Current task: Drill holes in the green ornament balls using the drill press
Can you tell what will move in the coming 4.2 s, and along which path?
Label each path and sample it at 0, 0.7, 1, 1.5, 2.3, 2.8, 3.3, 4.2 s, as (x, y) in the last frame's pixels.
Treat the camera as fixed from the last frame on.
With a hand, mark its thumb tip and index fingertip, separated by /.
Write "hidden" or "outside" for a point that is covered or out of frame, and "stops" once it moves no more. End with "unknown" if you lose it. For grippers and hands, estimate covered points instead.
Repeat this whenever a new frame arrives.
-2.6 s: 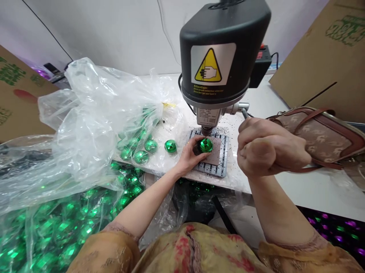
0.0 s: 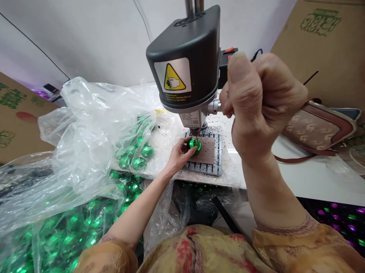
shiny green ornament ball: (194, 145) (199, 145) (199, 145) (198, 145) (198, 146) (210, 199) hidden hidden
shiny green ornament ball: (147, 151) (147, 151) (147, 151) (147, 151) (147, 151) (147, 151) (147, 151) (177, 146)
drill press metal feed lever: (224, 103) (223, 103) (221, 105) (222, 114) (223, 120) (219, 111) (216, 109) (221, 106)
left hand: (197, 147)/(193, 138) (204, 149)/(196, 139) (204, 150)/(196, 140) (204, 151)/(196, 141) (204, 150)/(196, 140) (210, 204)/(217, 201) (164, 150)/(168, 144) (176, 145)/(181, 139)
right hand: (232, 61)/(247, 112) (232, 61)/(245, 110) (228, 84)/(235, 126) (219, 120)/(239, 145) (218, 137)/(238, 157) (225, 50)/(246, 108) (229, 52)/(243, 107) (229, 71)/(246, 120)

